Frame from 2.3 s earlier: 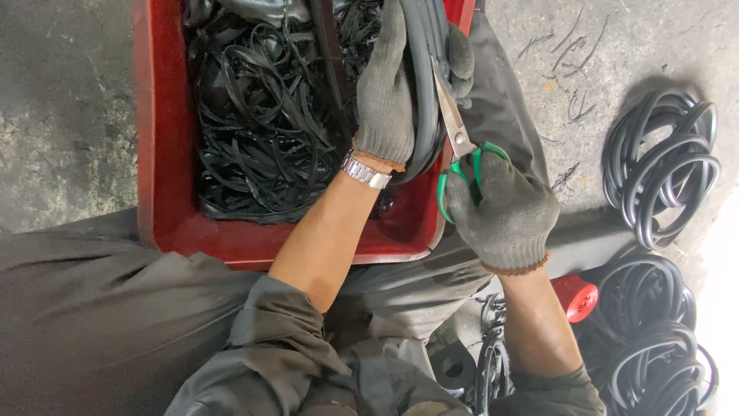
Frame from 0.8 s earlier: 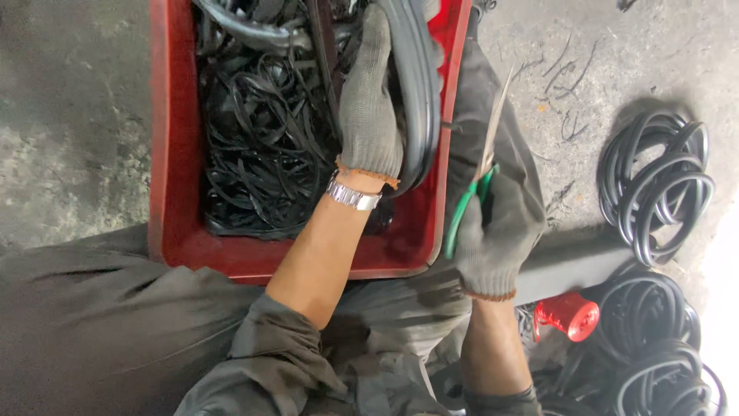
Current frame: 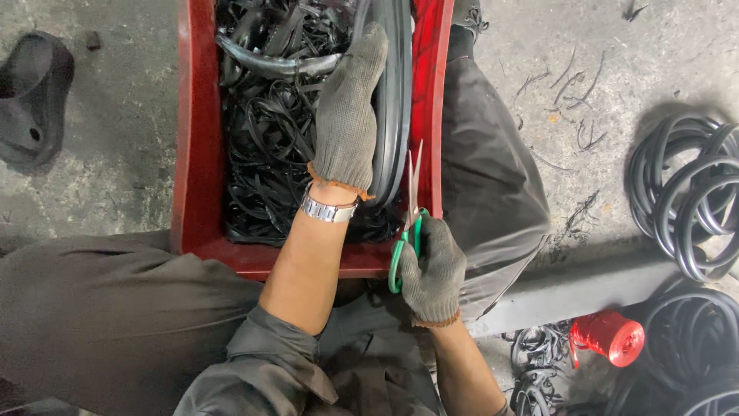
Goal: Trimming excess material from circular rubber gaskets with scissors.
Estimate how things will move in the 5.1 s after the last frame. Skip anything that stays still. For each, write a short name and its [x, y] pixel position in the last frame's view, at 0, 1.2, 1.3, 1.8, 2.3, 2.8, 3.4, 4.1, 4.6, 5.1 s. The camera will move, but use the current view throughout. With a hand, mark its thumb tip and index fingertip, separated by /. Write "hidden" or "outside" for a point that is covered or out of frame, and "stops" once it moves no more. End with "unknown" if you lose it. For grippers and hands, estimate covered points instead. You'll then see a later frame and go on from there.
green-handled scissors: [412, 213] [382, 205] [381, 205] [412, 149] [393, 210] [394, 198] [422, 126] [421, 191] [394, 204] [412, 148]
black rubber ring gasket: [390, 92] [363, 107] [362, 108] [389, 109] [378, 110] [378, 109] [401, 114] [399, 90] [384, 98] [396, 102]
left hand: [366, 57]/[377, 34] [341, 48]/[344, 22] [347, 49]/[347, 19] [373, 53]/[380, 27] [358, 47]/[371, 35] [358, 44]/[377, 47] [392, 63]/[395, 44] [399, 63]/[409, 43] [374, 50]/[366, 20] [393, 58]/[383, 29]
right hand: [409, 241]/[418, 221] [379, 232]/[387, 219] [382, 231]/[387, 217] [405, 184]/[407, 176] [390, 239]/[399, 220] [391, 224]/[399, 209] [417, 157]/[421, 163] [416, 216]/[413, 204] [389, 232]/[397, 217] [403, 179]/[415, 175]

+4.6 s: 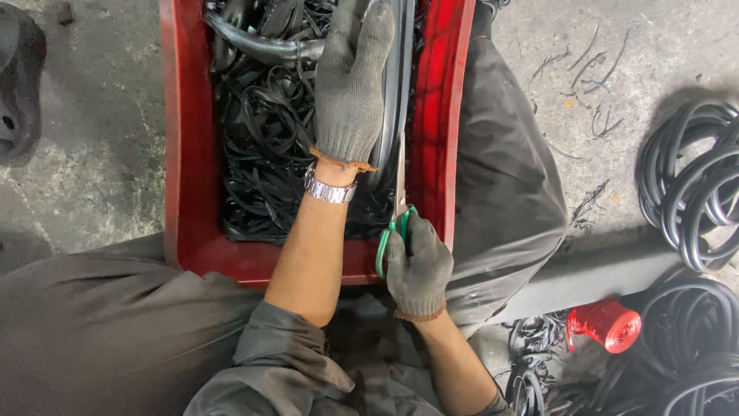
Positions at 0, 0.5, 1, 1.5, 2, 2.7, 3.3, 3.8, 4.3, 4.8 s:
green-handled scissors: [401, 199] [424, 142] [415, 195] [403, 201] [413, 158] [474, 134] [400, 201] [398, 186] [396, 161] [447, 94]
black rubber ring gasket: [393, 83] [406, 88] [392, 95] [393, 93] [395, 85] [412, 80] [398, 83] [391, 82] [383, 77] [406, 86]
left hand: [384, 27]/outside [405, 36]/outside [383, 18]/[395, 7] [385, 23]/outside [390, 26]/outside [408, 47]/[425, 63] [401, 46]/outside [384, 52]/[372, 13] [377, 42]/[364, 1] [397, 50]/[395, 8]
right hand: [395, 229]/[404, 213] [414, 177]/[426, 171] [412, 221]/[414, 208] [397, 231]/[410, 215] [411, 189]/[418, 187] [468, 159]/[450, 161] [397, 230]/[407, 212] [390, 220]/[403, 201] [391, 193]/[397, 192] [446, 116]/[437, 140]

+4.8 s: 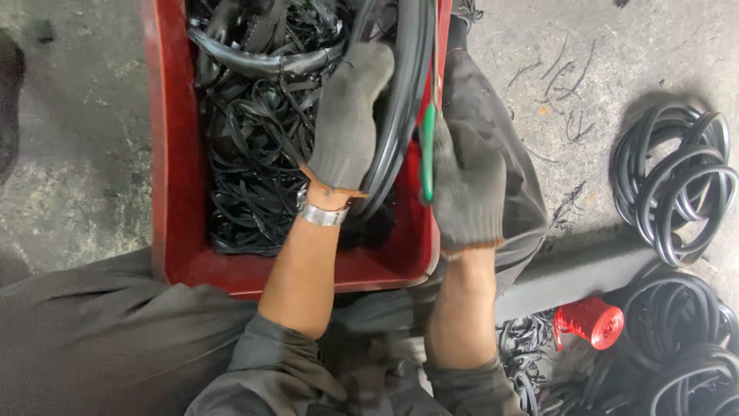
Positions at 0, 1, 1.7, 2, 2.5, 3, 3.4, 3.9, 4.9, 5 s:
green-handled scissors: [434, 102] [398, 190] [380, 174] [382, 166] [398, 107] [405, 155] [371, 168] [374, 179] [380, 202] [380, 202]
black rubber ring gasket: [395, 95] [386, 75] [369, 71] [372, 71] [376, 66] [330, 62] [302, 103] [413, 221] [344, 107] [374, 159]
left hand: [385, 61]/[382, 22] [378, 39]/[383, 11] [359, 24]/outside [362, 25]/outside [372, 33]/outside [317, 31]/[335, 43] [273, 78]/outside [317, 400]/[228, 265] outside/[314, 40] unknown
right hand: [433, 123]/[426, 146] [393, 217]/[394, 206] [371, 206]/[392, 185] [374, 198]/[387, 180] [394, 143]/[400, 149] [410, 171]/[401, 175] [363, 203]/[386, 187] [315, 271]/[318, 205] [372, 223]/[379, 223] [376, 231]/[386, 231]

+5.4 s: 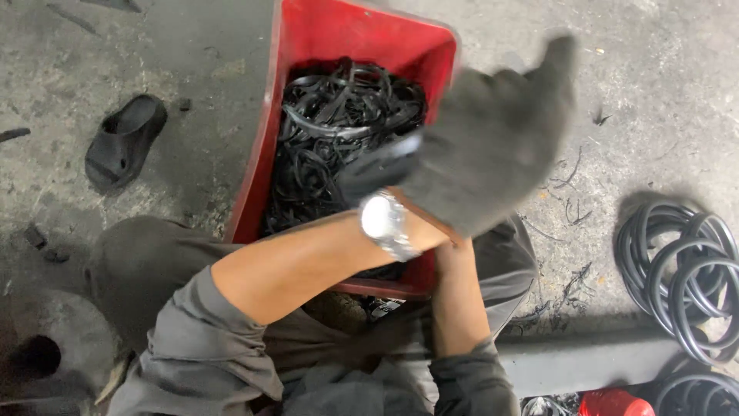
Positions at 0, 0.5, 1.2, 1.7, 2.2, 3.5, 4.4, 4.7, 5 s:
green-handled scissors: [395, 200] [395, 200] [395, 200] [395, 200] [395, 200] [436, 205] [436, 202] [423, 204] [414, 211]
black rubber ring gasket: [433, 162] [464, 174] [497, 83] [450, 120] [350, 118] [343, 129] [396, 118] [400, 126] [397, 129]
left hand: [544, 79]/[540, 30] [517, 95]/[515, 71] [424, 66]/[412, 43] [295, 63]/[326, 112] [316, 103]/[353, 108] [331, 77]/[347, 79] [397, 91]/[414, 100] [393, 94]/[413, 106] [388, 95]/[410, 101]
right hand: [425, 168]/[420, 153] [445, 135]/[415, 137] [488, 130]/[459, 109] [557, 160]/[530, 204] [400, 208]/[405, 214] [434, 234]/[440, 251] [432, 226]/[442, 213] [422, 228]/[436, 211] [409, 235]/[427, 220]

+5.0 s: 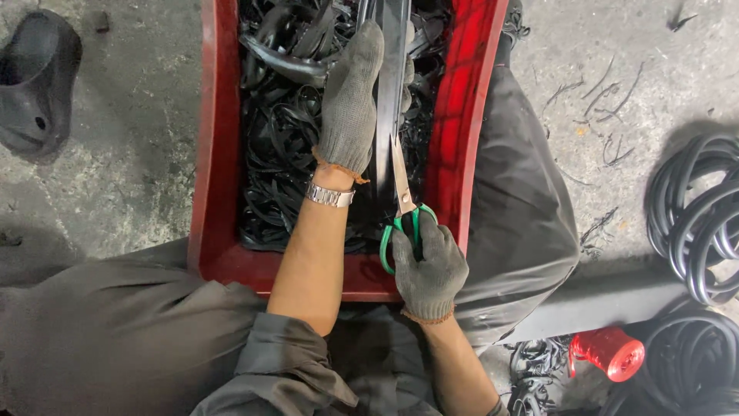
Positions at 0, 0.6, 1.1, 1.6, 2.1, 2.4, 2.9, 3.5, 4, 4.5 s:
green-handled scissors: [405, 200] [402, 187] [400, 187] [394, 169] [390, 167] [394, 171] [394, 164] [432, 117] [411, 206] [401, 199]
black rubber ring gasket: [385, 92] [389, 89] [389, 89] [389, 89] [387, 91] [388, 90] [389, 91] [398, 99] [383, 109] [390, 103]
left hand: [369, 37]/[408, 35] [374, 38]/[404, 33] [370, 34]/[407, 41] [367, 40]/[397, 34] [368, 34]/[397, 40] [367, 32]/[395, 32] [372, 37]/[400, 39] [402, 59]/[420, 74] [359, 24]/[405, 33] [363, 33]/[403, 32]
right hand: [396, 230]/[421, 212] [392, 215]/[416, 199] [388, 211]/[419, 192] [384, 195]/[415, 183] [381, 192]/[406, 178] [388, 195]/[411, 181] [386, 188]/[413, 173] [422, 145]/[439, 147] [405, 229]/[422, 209] [388, 222]/[417, 207]

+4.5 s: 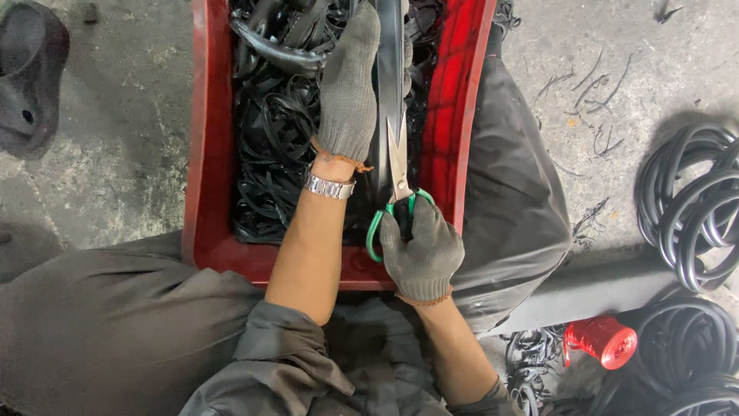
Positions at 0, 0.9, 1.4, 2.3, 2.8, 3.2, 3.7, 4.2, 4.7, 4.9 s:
green-handled scissors: [401, 186] [410, 140] [446, 99] [412, 192] [408, 167] [416, 141] [450, 56] [438, 178] [415, 195] [413, 200]
black rubber ring gasket: [387, 92] [391, 88] [397, 113] [400, 88] [397, 86] [398, 87] [399, 98] [402, 106] [411, 95] [410, 93]
left hand: [360, 22]/[399, 22] [382, 51]/[388, 22] [393, 62]/[400, 33] [388, 25]/[429, 31] [387, 44]/[413, 34] [397, 55]/[420, 32] [413, 67]/[421, 53] [392, 30]/[425, 29] [401, 29]/[444, 44] [402, 27]/[448, 49]
right hand: [386, 213]/[414, 197] [394, 170]/[409, 171] [439, 127]/[447, 144] [399, 221]/[422, 202] [392, 196]/[418, 182] [399, 172]/[420, 175] [448, 88]/[462, 115] [433, 206]/[428, 199] [402, 224]/[421, 207] [401, 228]/[420, 211]

